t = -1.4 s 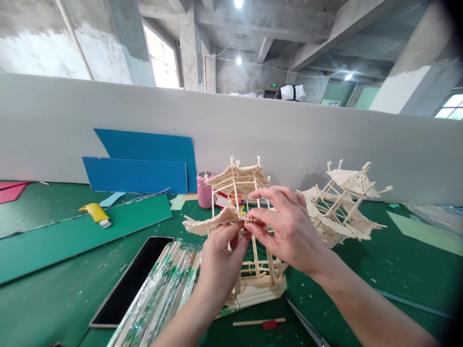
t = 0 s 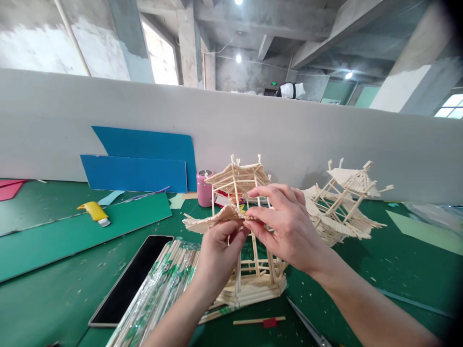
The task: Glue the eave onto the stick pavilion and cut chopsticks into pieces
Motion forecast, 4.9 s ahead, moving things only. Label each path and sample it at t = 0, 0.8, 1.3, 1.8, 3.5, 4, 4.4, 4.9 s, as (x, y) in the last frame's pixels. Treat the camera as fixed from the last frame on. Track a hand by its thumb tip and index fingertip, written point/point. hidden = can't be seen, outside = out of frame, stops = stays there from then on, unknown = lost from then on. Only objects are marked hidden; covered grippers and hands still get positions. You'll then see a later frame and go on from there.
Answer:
left hand: (245, 230)/(244, 245) (247, 233)/(245, 238) (232, 243)/(233, 239) (218, 242)/(223, 255) unknown
right hand: (251, 220)/(248, 220) (276, 199)/(265, 187) (246, 189)/(249, 190) (235, 184)/(235, 185) unknown

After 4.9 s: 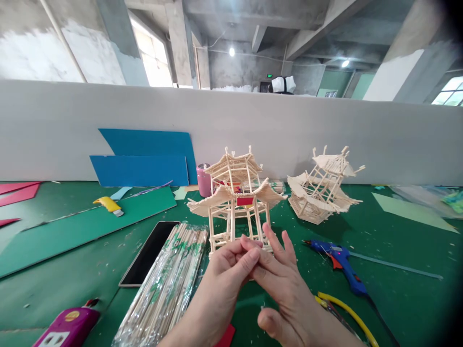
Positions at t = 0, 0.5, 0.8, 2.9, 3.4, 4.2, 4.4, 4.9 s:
large stick pavilion with red plaque: (237, 202) (237, 202) (237, 202) (237, 202) (236, 205) (239, 193) stops
left hand: (263, 252)/(266, 249) (249, 240)/(251, 249) (238, 245)/(240, 246) (202, 259)/(199, 248) (218, 218)/(218, 226) (220, 214)/(215, 225) unknown
right hand: (254, 330)/(236, 251) (294, 294)/(270, 288) (335, 249)/(349, 227) (333, 223)/(330, 213) (261, 213)/(261, 215) (265, 207)/(264, 209) unknown

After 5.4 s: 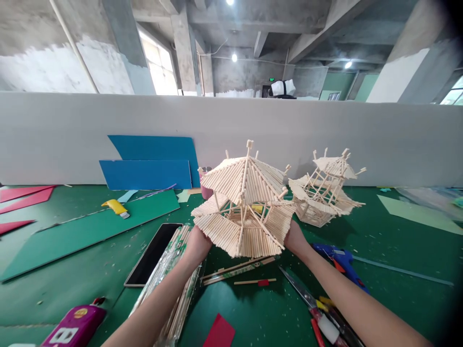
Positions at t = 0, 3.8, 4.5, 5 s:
large stick pavilion with red plaque: (245, 205) (306, 181) (287, 180) (292, 181)
second stick pavilion: (325, 191) (325, 191) (325, 191) (351, 179)

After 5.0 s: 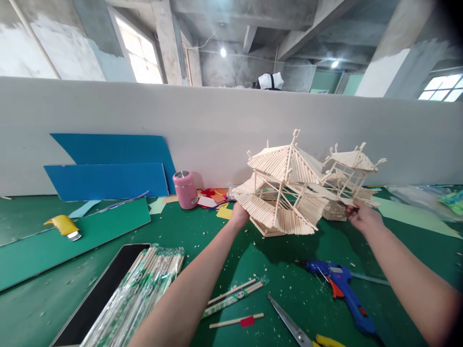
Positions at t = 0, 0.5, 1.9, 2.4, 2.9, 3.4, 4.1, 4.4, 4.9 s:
large stick pavilion with red plaque: (282, 189) (293, 191) stops
second stick pavilion: (347, 183) (356, 187) stops
blue hot glue gun: (340, 281) (340, 281) (370, 260) (370, 269) stops
red-handled scissors: (302, 336) (302, 336) (302, 336) outside (338, 314) (339, 320) stops
yellow-handled cutters: (328, 342) (328, 342) (328, 342) outside (352, 311) (354, 327) stops

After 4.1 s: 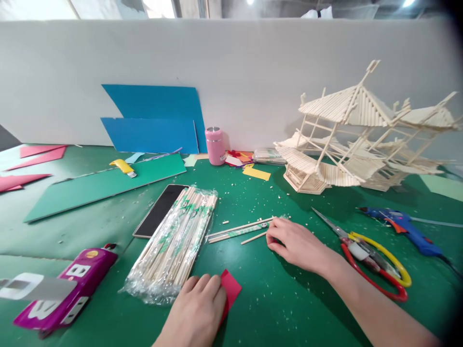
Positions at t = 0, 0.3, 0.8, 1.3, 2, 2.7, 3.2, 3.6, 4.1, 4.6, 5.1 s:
red paper rectangle: (228, 292) (228, 293) (224, 293) (223, 300) (258, 170) (261, 169) stops
short chopstick piece: (255, 237) (255, 237) (255, 237) (255, 237) (255, 237) (255, 237) (255, 237) (255, 237) (255, 237) (270, 237) (251, 212)
bare wooden chopstick: (239, 227) (239, 227) (239, 227) (239, 227) (239, 227) (245, 226) (252, 230) (252, 230) (252, 230) (253, 228) (238, 211)
chopstick in plastic sleeve: (242, 231) (242, 231) (242, 231) (242, 231) (242, 231) (242, 231) (248, 234) (253, 231) (258, 210) (262, 233) (252, 220)
left hand: (217, 297)/(220, 307) (229, 301)/(230, 287) (225, 292)/(225, 276) (233, 283)/(232, 294) (250, 260)/(256, 252) (250, 257)/(242, 231) (237, 243)/(240, 243) (234, 241)/(237, 245) (231, 238)/(236, 235) (233, 239)/(236, 240) (225, 230)/(226, 235)

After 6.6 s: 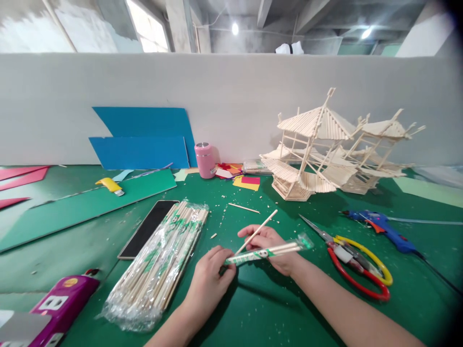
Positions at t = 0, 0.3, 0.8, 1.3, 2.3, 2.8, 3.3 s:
yellow-handled cutters: (362, 256) (362, 256) (362, 256) (362, 256) (362, 256) (362, 256) (382, 254)
bare wooden chopstick: (256, 232) (275, 247) (277, 246) (283, 236) (274, 232) (276, 234) (270, 228)
chopstick in plastic sleeve: (262, 254) (244, 216) (246, 217) (241, 218) stops
left hand: (231, 261)/(236, 263) (232, 239)/(232, 228) (234, 224)/(237, 218) (267, 255)/(270, 265) (258, 249)/(262, 259) (259, 251)/(263, 261) (254, 247)/(258, 257)
right hand: (245, 240)/(238, 239) (273, 226)/(271, 240) (277, 230)/(274, 241) (315, 215)/(309, 215) unknown

